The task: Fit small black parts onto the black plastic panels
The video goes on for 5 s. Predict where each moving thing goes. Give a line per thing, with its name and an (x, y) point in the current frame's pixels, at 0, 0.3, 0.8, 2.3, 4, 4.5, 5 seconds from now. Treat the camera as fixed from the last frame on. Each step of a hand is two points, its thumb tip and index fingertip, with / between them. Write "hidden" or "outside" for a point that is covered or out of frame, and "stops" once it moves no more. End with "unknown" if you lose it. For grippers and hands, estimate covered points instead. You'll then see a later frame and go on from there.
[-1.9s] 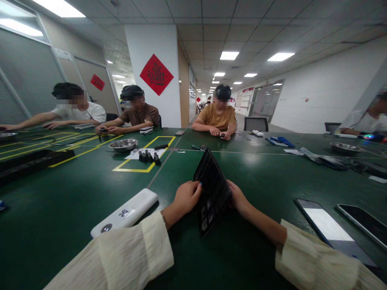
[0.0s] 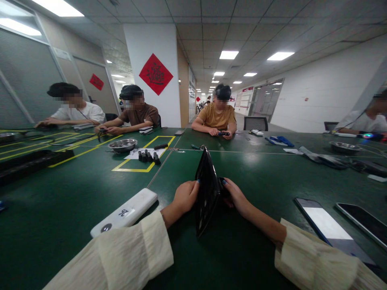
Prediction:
glossy black plastic panel: (207, 191) (207, 191) (208, 191) (208, 191) (200, 192) (193, 194) (193, 195)
small black clamp-like part: (222, 187) (222, 187) (223, 187) (222, 187) (217, 182) (211, 177) (211, 176)
right hand: (223, 181)/(218, 183) (224, 181)/(219, 184) (225, 181)/(219, 185) (224, 181)/(218, 180) (222, 176)/(221, 169) (210, 173)/(210, 167) (209, 173)/(209, 165)

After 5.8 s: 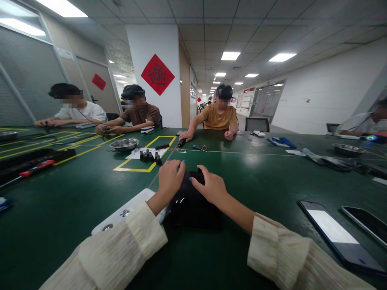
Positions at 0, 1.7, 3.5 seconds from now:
glossy black plastic panel: (193, 203) (201, 188) (302, 180)
small black clamp-like part: (200, 176) (206, 175) (309, 169)
left hand: (183, 163)/(182, 172) (177, 168)/(177, 177) (188, 178)/(187, 188)
right hand: (191, 181)/(198, 167) (178, 215)/(175, 201) (282, 178)/(281, 176)

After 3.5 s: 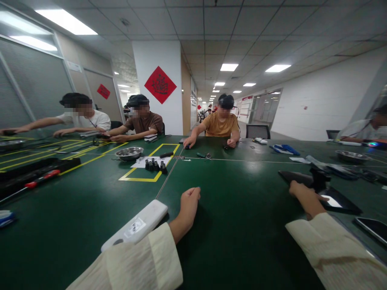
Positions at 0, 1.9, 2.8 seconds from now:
small black clamp-like part: (319, 178) hidden (179, 207)
left hand: (199, 188)/(198, 198) (206, 190)/(202, 202) (212, 198)/(214, 202)

